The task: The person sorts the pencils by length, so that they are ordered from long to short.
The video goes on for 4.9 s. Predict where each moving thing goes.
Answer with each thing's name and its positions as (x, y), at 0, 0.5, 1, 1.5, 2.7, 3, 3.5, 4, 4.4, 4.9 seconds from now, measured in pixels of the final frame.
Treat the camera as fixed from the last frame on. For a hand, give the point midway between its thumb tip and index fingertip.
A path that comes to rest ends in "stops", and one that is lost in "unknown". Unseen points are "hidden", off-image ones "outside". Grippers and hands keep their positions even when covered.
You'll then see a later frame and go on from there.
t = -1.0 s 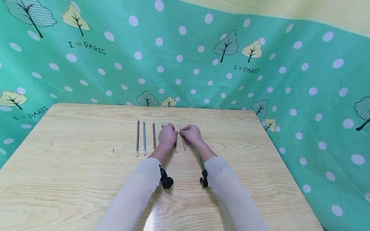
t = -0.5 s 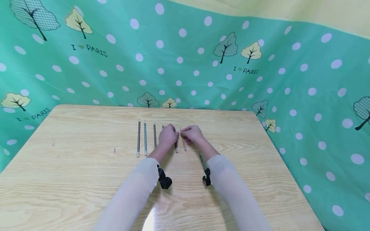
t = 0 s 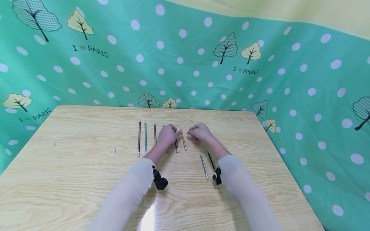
short teal pencil: (204, 167) (204, 167) (204, 167) (204, 168) (195, 161) (194, 161) (192, 160) (188, 156) (183, 153) (176, 146)
short black pencil: (212, 162) (212, 162) (212, 162) (212, 164) (214, 161) (215, 160) (214, 157) (210, 152) (204, 148) (197, 145)
left hand: (176, 131) (183, 137) (195, 152) (201, 163) (195, 158) (195, 157) (194, 155) (189, 151) (183, 146) (176, 138)
right hand: (186, 132) (197, 138) (207, 148) (207, 156) (206, 156) (206, 156) (204, 151) (202, 144) (200, 138) (194, 134)

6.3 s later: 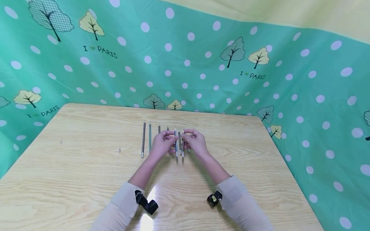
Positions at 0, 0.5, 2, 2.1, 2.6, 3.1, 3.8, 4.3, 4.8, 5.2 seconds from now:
short teal pencil: (176, 143) (177, 143) (183, 143) (184, 143) (190, 141) (195, 141) stops
short black pencil: (183, 143) (183, 143) (191, 141) (192, 141) (196, 138) (201, 135) (205, 134) (208, 135) (211, 136) (212, 136)
left hand: (174, 136) (175, 136) (182, 136) (183, 136) (189, 135) (194, 134) (195, 135) (198, 135) (195, 136) (195, 138)
right hand: (180, 133) (179, 134) (188, 131) (189, 130) (193, 128) (199, 125) (204, 124) (207, 125) (209, 127) (211, 128)

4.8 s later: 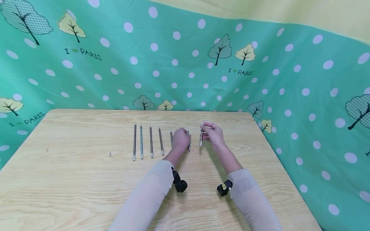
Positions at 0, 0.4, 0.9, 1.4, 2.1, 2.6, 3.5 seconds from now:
short black pencil: (202, 134) (203, 135) (203, 137) (202, 139) (197, 140) stops
right hand: (200, 125) (202, 126) (201, 128) (199, 130) (194, 131) stops

